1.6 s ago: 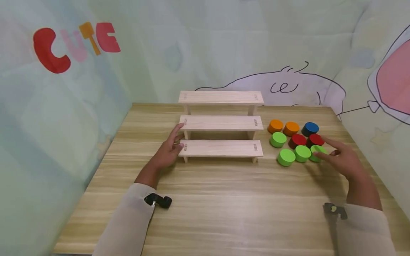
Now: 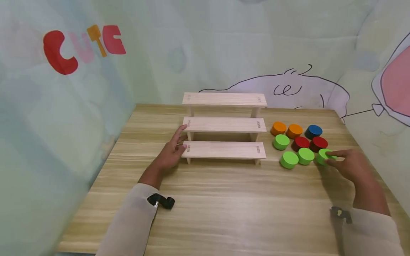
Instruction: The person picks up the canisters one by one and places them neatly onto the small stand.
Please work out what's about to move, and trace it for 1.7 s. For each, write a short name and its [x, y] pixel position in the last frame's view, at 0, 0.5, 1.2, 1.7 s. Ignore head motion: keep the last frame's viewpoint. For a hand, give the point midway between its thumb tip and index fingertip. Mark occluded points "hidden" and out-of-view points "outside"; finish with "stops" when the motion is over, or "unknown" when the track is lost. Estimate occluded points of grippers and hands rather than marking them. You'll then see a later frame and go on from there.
green round canister: [325, 156] [336, 143] [315, 109] [291, 85]
right hand: [317, 156] [325, 142] [305, 107] [282, 84]

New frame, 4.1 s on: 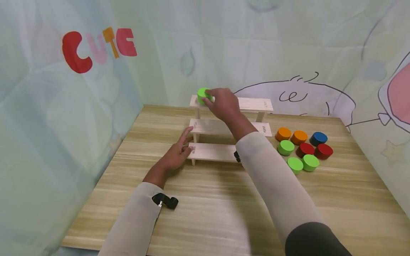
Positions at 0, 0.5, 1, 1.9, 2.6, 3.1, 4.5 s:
right hand: [196, 96] [196, 96] [202, 92] [230, 107] [257, 123] [279, 134] [301, 157]

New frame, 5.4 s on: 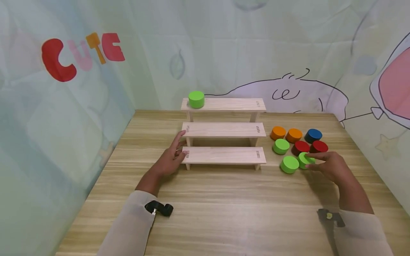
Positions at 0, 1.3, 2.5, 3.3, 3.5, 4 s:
green round canister: [306, 161] [306, 161] [315, 148] [310, 120] [306, 112] [288, 91]
right hand: [297, 160] [298, 161] [308, 148] [302, 120] [298, 112] [279, 90]

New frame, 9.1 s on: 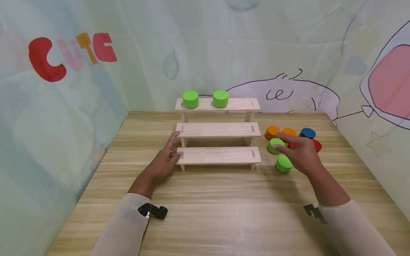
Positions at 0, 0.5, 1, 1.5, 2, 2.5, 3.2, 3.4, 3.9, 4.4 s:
green round canister: [284, 164] [284, 164] [284, 164] [284, 164] [284, 164] [285, 163] [284, 158] [285, 154] [291, 143] [298, 133]
right hand: [265, 140] [271, 145] [274, 149] [275, 159] [274, 164] [276, 164] [276, 155] [278, 151] [284, 142] [290, 136]

